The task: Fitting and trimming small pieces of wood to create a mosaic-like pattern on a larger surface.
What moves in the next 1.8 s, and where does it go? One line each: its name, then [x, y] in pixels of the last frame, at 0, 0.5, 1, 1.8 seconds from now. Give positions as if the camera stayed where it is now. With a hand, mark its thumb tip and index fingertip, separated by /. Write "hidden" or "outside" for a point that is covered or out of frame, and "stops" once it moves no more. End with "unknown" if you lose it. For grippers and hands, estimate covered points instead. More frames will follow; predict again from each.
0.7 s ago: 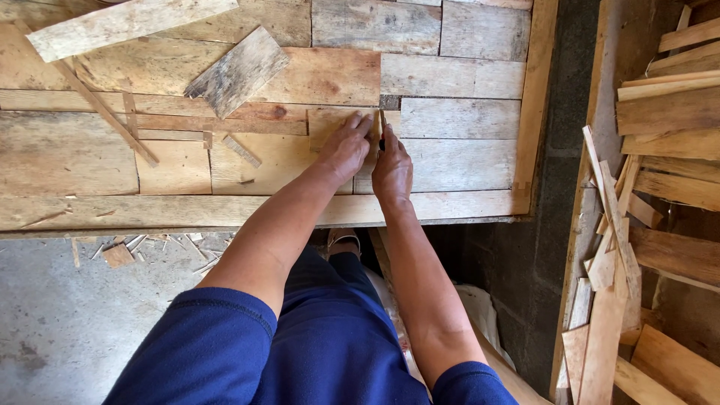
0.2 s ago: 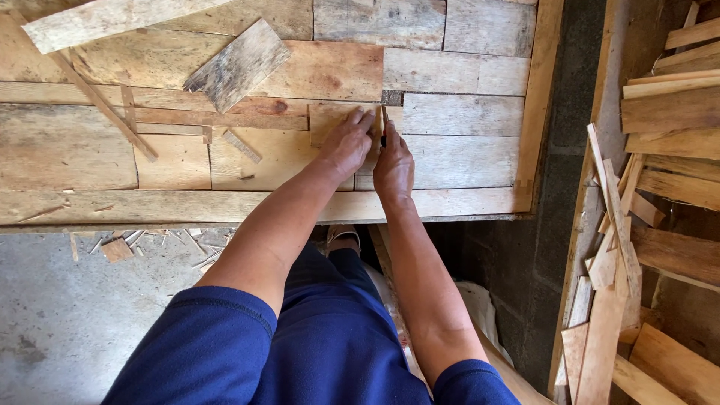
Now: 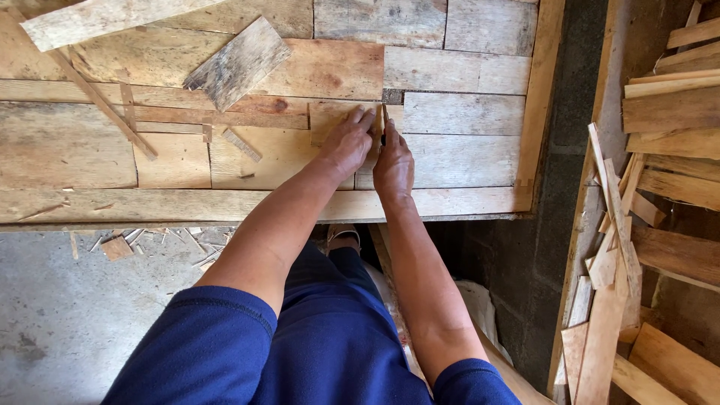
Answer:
small utility knife with dark handle: [385, 123] [383, 122] [382, 129] [381, 145]
left hand: [360, 144]/[361, 147] [355, 147]/[360, 142] [365, 137]/[375, 117] [371, 135]/[374, 128]
right hand: [384, 148]/[392, 119] [387, 146]/[387, 116] [383, 150]/[385, 123] [383, 168]/[386, 140]

